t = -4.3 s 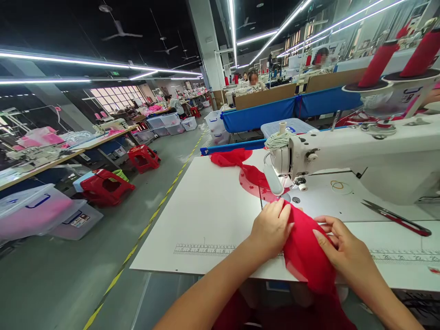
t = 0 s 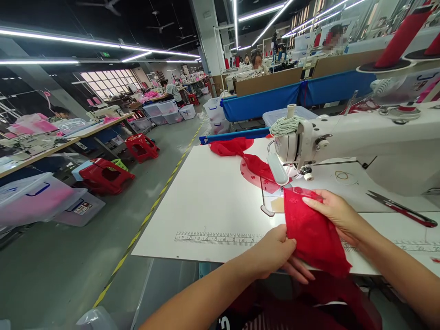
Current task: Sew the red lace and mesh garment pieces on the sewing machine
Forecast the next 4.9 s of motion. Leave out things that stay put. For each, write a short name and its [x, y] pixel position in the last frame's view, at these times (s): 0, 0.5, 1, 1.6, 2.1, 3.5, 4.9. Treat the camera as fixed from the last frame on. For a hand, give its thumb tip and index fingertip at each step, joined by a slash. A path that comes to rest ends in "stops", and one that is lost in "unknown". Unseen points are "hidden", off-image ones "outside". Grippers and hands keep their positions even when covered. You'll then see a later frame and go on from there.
red lace and mesh piece: [313, 231] [312, 232] [314, 233] [306, 240] [301, 225] [309, 236] [307, 231]
left hand: [298, 245]/[305, 245] [285, 209]/[288, 210] [285, 213]/[288, 216] [299, 194]/[280, 201] [290, 202]/[284, 205] [276, 194]/[270, 204] [289, 211]/[283, 194]
right hand: [302, 197]/[302, 194] [302, 197]/[304, 200] [306, 194]/[310, 200] [289, 207]/[287, 211] [284, 185]/[288, 183] [296, 201]/[282, 197] [300, 200]/[281, 193]

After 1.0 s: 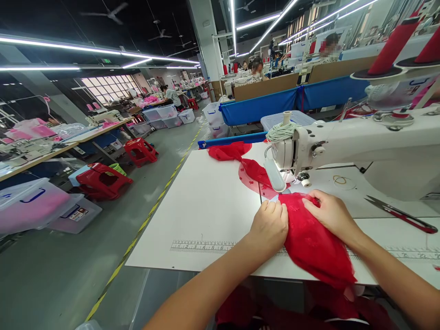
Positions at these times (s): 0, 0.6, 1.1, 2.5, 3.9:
red lace and mesh piece: [314, 240] [306, 248] [301, 232] [309, 244] [307, 239]
left hand: [284, 219]/[287, 222] [298, 200]/[279, 207] [289, 208]/[283, 211] [275, 200]/[268, 210] [288, 217]/[282, 200]
right hand: [305, 200]/[309, 206] [288, 213]/[286, 218] [283, 190]/[287, 188] [295, 207]/[281, 202] [299, 206]/[280, 199]

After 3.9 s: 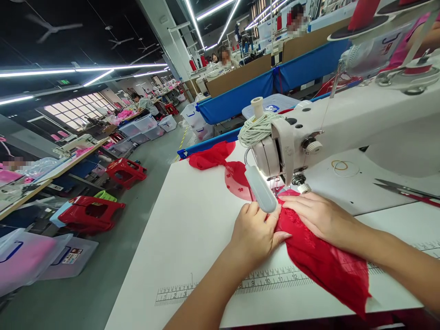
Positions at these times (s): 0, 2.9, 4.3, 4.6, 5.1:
red lace and mesh piece: [320, 257] [302, 241] [314, 257] [315, 255] [316, 252]
right hand: [302, 211]/[278, 206] [296, 224]/[294, 226] [307, 221]/[294, 226] [309, 220]/[301, 226] [308, 217]/[296, 222]

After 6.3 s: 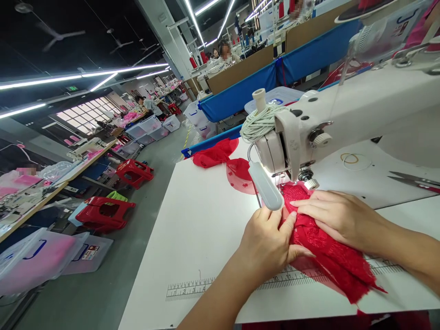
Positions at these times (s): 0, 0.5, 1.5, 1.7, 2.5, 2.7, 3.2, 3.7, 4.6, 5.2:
red lace and mesh piece: [322, 246] [321, 241] [318, 237] [319, 237] [315, 234] [312, 232] [310, 228] [311, 228] [310, 204] [310, 203]
left hand: [323, 261]/[294, 212] [315, 248]/[293, 207] [310, 239]/[285, 228] [316, 244]/[293, 211] [313, 242]/[291, 205] [310, 238]/[288, 204] [302, 232]/[286, 198] [306, 244]/[282, 227] [286, 204]/[291, 205] [280, 206]/[287, 214]
right hand: [317, 213]/[297, 217] [313, 208]/[293, 209] [316, 213]/[295, 218] [315, 213]/[296, 218] [312, 209]/[296, 211] [311, 207]/[295, 209] [311, 205]/[291, 204] [333, 226]/[298, 225] [311, 211]/[318, 215] [322, 198]/[313, 191]

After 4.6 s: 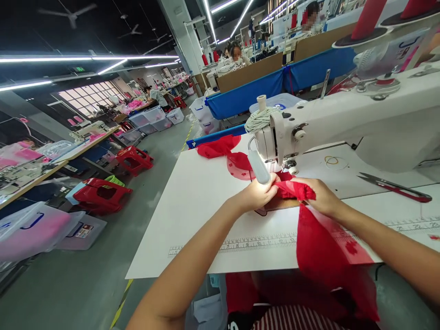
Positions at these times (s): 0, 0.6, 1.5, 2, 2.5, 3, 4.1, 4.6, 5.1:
red lace and mesh piece: [292, 190] [292, 188] [289, 191] [289, 185] [289, 185] [290, 185] [289, 202] stops
left hand: [273, 188]/[277, 190] [269, 190]/[273, 196] [268, 198]/[269, 196] [272, 197]/[269, 193] [271, 193]/[269, 194] [268, 190]/[269, 195] [289, 225]/[279, 196] stops
right hand: [292, 196]/[297, 199] [302, 186]/[295, 180] [289, 187]/[295, 191] [295, 188]/[293, 179] [293, 188]/[292, 185] [290, 187]/[295, 191] unknown

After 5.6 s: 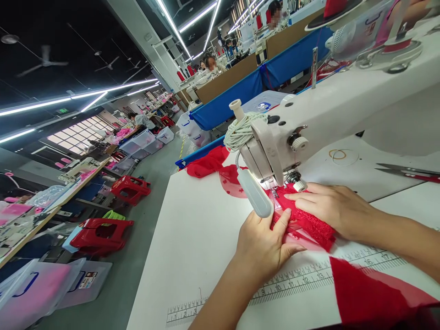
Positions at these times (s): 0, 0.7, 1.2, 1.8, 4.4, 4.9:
left hand: [310, 253]/[289, 210] [306, 244]/[285, 206] [310, 244]/[287, 209] [312, 249]/[289, 211] unknown
right hand: [303, 207]/[295, 211] [310, 205]/[301, 210] [300, 210]/[314, 220] [307, 208]/[318, 219] unknown

